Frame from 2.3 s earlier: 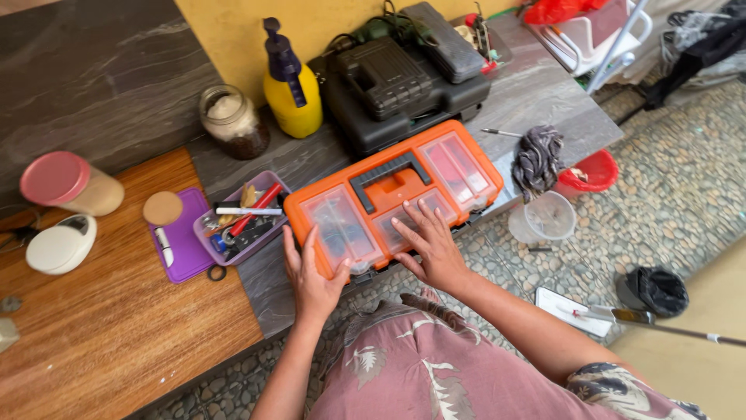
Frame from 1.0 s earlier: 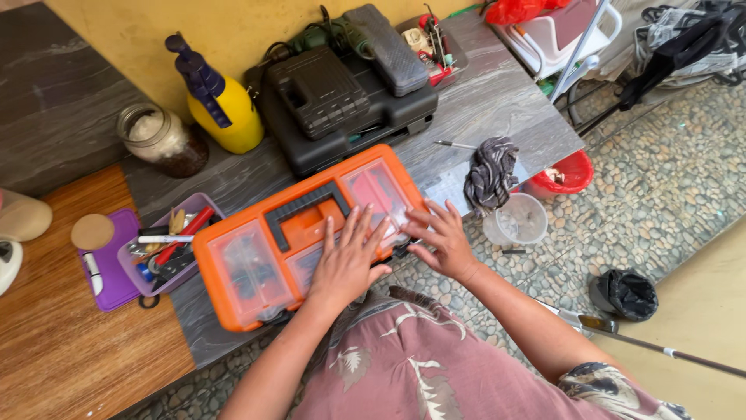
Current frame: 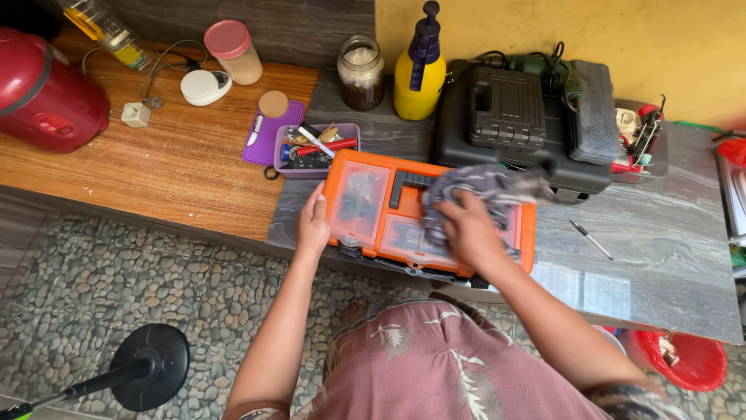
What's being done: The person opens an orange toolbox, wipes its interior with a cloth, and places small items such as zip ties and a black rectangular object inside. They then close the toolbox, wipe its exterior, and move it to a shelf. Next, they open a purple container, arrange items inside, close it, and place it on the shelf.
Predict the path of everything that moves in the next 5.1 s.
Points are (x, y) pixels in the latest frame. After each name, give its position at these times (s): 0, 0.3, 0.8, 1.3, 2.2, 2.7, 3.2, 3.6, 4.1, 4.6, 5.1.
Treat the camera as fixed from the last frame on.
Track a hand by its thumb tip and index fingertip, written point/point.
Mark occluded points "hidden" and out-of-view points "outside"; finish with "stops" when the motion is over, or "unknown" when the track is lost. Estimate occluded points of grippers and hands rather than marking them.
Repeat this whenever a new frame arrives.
orange toolbox: (429, 217) (436, 216) (411, 224) (427, 218) (438, 221) (450, 217) (453, 216) (440, 222) (455, 218) (455, 221) (444, 215)
gray striped cloth: (478, 198) (368, 185) (514, 189) (442, 202) (516, 298) (601, 253) (588, 227) (642, 220) (632, 295) (637, 297) (728, 259)
clear tub of tools: (636, 140) (636, 140) (636, 140) (636, 140) (636, 140) (636, 140) (636, 140) (646, 146) (663, 228) (666, 229) (675, 166)
left hand: (321, 196)/(325, 185) (321, 195)/(331, 185) (327, 204)/(329, 182) (339, 192)/(342, 171) (422, 213)/(418, 162) (562, 255)/(582, 200) (616, 251)/(630, 208) (609, 240)/(618, 202) (596, 227)/(600, 194) (605, 227)/(610, 193) (438, 181)/(426, 152)
right hand: (447, 224)/(439, 205) (344, 223)/(328, 199) (498, 211)/(511, 193) (413, 261)/(414, 229) (534, 253)/(523, 245) (610, 255)/(632, 232) (616, 219)/(622, 206) (661, 193)/(678, 181) (684, 278)/(694, 271) (690, 262)/(675, 261) outside/(726, 202)

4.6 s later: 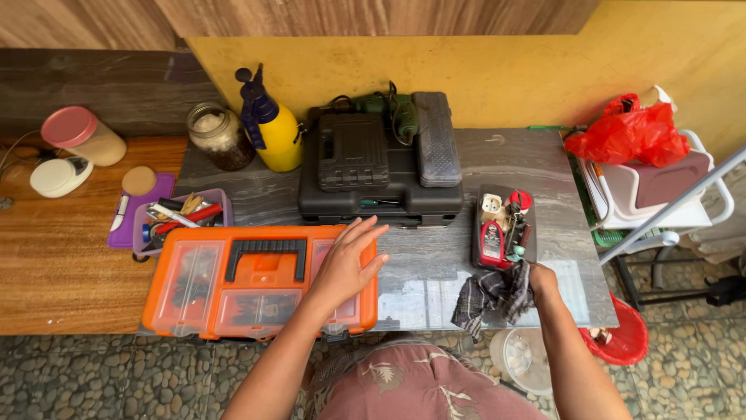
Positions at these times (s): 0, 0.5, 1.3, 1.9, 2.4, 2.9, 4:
orange toolbox: (263, 281) (272, 273) (298, 268) (311, 264) (314, 263) (302, 268) (501, 269)
gray striped cloth: (492, 297) (522, 255) (378, 237) (203, 237) (226, 252) (403, 338) (539, 358)
clear tub of tools: (504, 229) (464, 181) (338, 141) stops
left hand: (386, 259)/(385, 227) (220, 252)/(200, 227) (164, 283)/(142, 260) (97, 289)/(109, 268) (133, 262)/(167, 250) (163, 249)/(196, 247) (399, 230)/(400, 213)
right hand: (522, 256)/(513, 257) (522, 214)/(507, 206) (359, 207)/(355, 194) (148, 260)/(138, 240) (252, 307)/(237, 290) (375, 303)/(385, 292) (562, 321)/(573, 310)

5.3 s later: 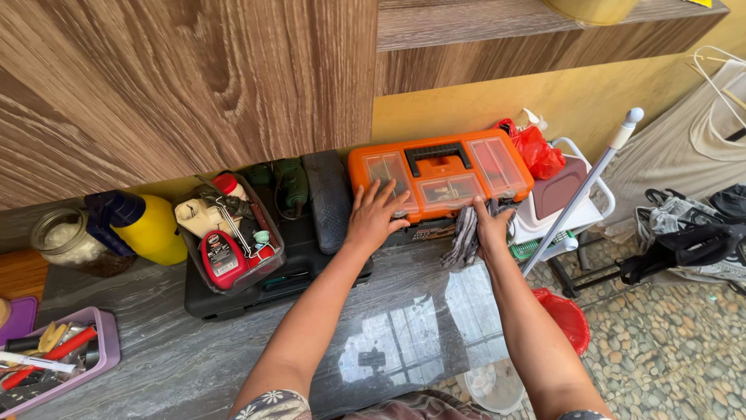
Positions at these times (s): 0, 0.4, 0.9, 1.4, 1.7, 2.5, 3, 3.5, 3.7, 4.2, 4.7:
orange toolbox: (441, 177) (433, 163) (404, 162) stops
gray striped cloth: (466, 234) (454, 215) (441, 252) (253, 381) outside outside stops
purple container: (52, 359) (52, 359) (52, 359) (52, 359) (52, 359) (87, 337) (104, 358) (102, 360) (98, 364) stops
white marker: (37, 362) (37, 362) (37, 362) (37, 362) (37, 362) (37, 362) (37, 362) (110, 356) (92, 342) (91, 343) (118, 327)
thin pen with black tip: hidden hidden hidden (318, 294) (318, 294) (275, 334) (221, 327) stops
left hand: (408, 225)/(408, 192) (401, 208)/(400, 177) (384, 251)/(372, 211) outside/(190, 408) outside (40, 383)/(27, 371) (85, 400)/(70, 389) (92, 388)/(90, 368) (102, 387)/(97, 365) (87, 385)/(92, 369) (95, 356)/(74, 348)
right hand: (478, 199)/(509, 200) (465, 177)/(494, 178) (468, 235)/(476, 227) (321, 382)/(304, 349) (206, 409)/(179, 384) (259, 356)/(248, 343) (143, 361)/(131, 349) (134, 344)/(128, 336) (115, 336)/(107, 329) (110, 344)/(106, 335) (137, 325)/(137, 318)

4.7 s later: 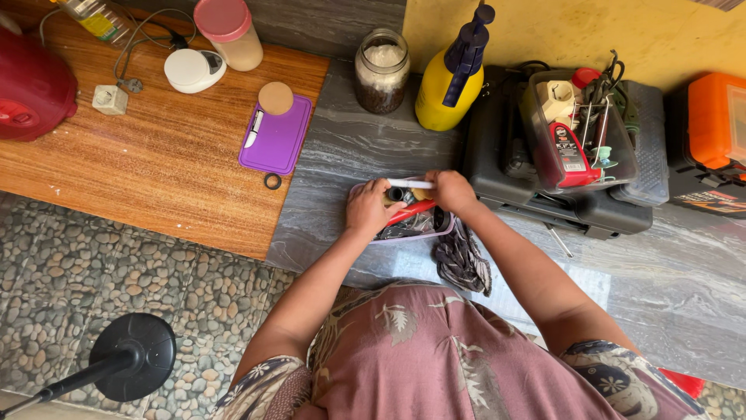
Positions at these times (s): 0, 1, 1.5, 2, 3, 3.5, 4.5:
white marker: (410, 184) (429, 173) (420, 189) (424, 186) (397, 209) (405, 205) (405, 205)
red-handled tool: (410, 211) (410, 211) (410, 211) (410, 211) (410, 211) (390, 223) (403, 213)
black cylindrical handle: (395, 194) (374, 178) (394, 195) (406, 194) (398, 195) stops
left hand: (402, 204)/(387, 188) (362, 191)/(357, 175) (381, 205)/(380, 191) (392, 199)/(392, 192) (360, 214)/(356, 199) (364, 235)/(362, 225) (281, 187)/(270, 172)
right hand: (427, 191)/(426, 184) (433, 192)/(437, 175) (442, 194)/(430, 183) (442, 193)/(438, 182) (419, 212)/(406, 186) (402, 208)/(399, 194) (423, 208)/(416, 196)

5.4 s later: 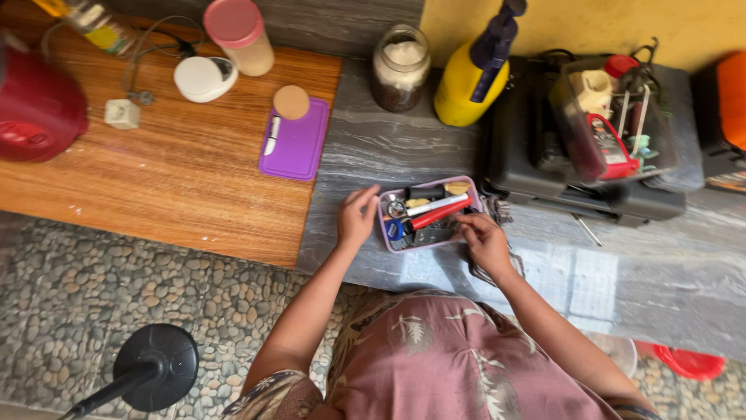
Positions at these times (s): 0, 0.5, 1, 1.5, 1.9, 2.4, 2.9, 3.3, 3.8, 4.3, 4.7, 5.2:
purple lid: (294, 138) (289, 138) (284, 138) (280, 145) (343, 205) (404, 273) (443, 285) (475, 276) (343, 225) (333, 228) (351, 231) (379, 212)
round tan disc: (291, 102) (291, 102) (291, 102) (269, 108) (344, 158) (449, 227) (526, 246) (528, 248) stops
white marker: (437, 204) (437, 204) (437, 204) (437, 204) (437, 204) (437, 204) (437, 204) (437, 204) (437, 204) (437, 204) (426, 214) (664, 122)
red-handled tool: (441, 213) (441, 213) (441, 213) (441, 213) (441, 213) (441, 213) (441, 213) (441, 213) (441, 213) (441, 213) (430, 224) (647, 132)
small white stick with black band: (272, 135) (272, 135) (272, 135) (258, 148) (315, 198) (385, 245) (432, 249) (514, 207) (627, 145) (626, 138) (626, 138) hidden
left hand: (374, 200)/(371, 189) (288, 162)/(246, 159) (278, 154)/(250, 155) (271, 159)/(257, 158) (317, 214)/(305, 211) (368, 251)/(362, 247) (417, 251)/(411, 251) (439, 238)/(435, 235) (297, 229)/(304, 234) (287, 245)/(299, 243) (304, 242)/(317, 242) (332, 217)/(345, 219)
right hand: (464, 226)/(458, 219) (460, 225)/(454, 217) (459, 223)/(451, 215) (431, 213)/(423, 205) (379, 183)/(376, 161) (462, 222)/(466, 215) (521, 245)/(527, 228) (550, 232)/(556, 216) (645, 162)/(658, 145) (443, 222)/(431, 203) (452, 226)/(439, 207) (650, 165)/(699, 128)

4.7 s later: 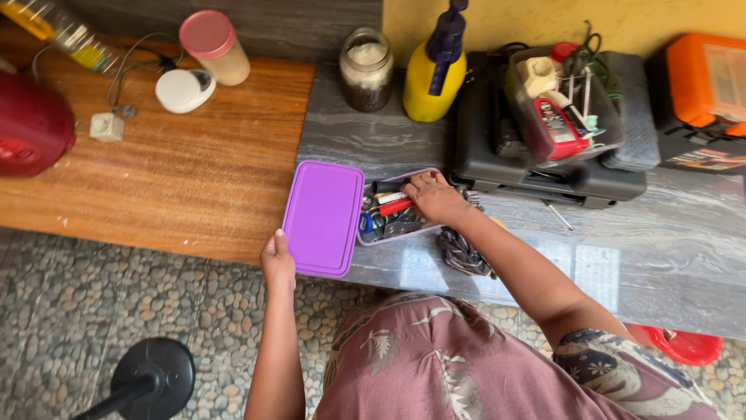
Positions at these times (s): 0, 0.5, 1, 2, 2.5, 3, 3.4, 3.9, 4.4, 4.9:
purple lid: (323, 218) (348, 199) (330, 204) (309, 204) (312, 205) (322, 197) (327, 199) (343, 199) (404, 225) (402, 171)
white marker: (392, 197) (594, 93) (583, 95) (565, 98) stops
red-handled tool: (396, 207) (580, 103) (548, 94) (558, 107) stops
black cylindrical handle: (388, 186) (388, 186) (388, 186) (384, 185) (406, 196) (411, 204) (411, 204) (408, 204) (413, 205) (418, 206)
left hand: (277, 230)/(292, 231) (302, 204)/(316, 207) (285, 214)/(298, 214) (264, 221)/(279, 217) (267, 221)/(282, 217) (273, 208)/(289, 209) (277, 207)/(292, 208) (292, 204)/(304, 205) (382, 209)/(378, 205) (389, 208)/(403, 200)
right hand: (416, 206)/(402, 189) (583, 132)/(621, 94) (574, 84)/(580, 69) (392, 190)/(386, 175) (416, 205)/(404, 190) (443, 170)/(432, 159) (445, 196)/(427, 185) (427, 203)/(426, 192) (455, 221)/(449, 222) (481, 171)/(469, 164)

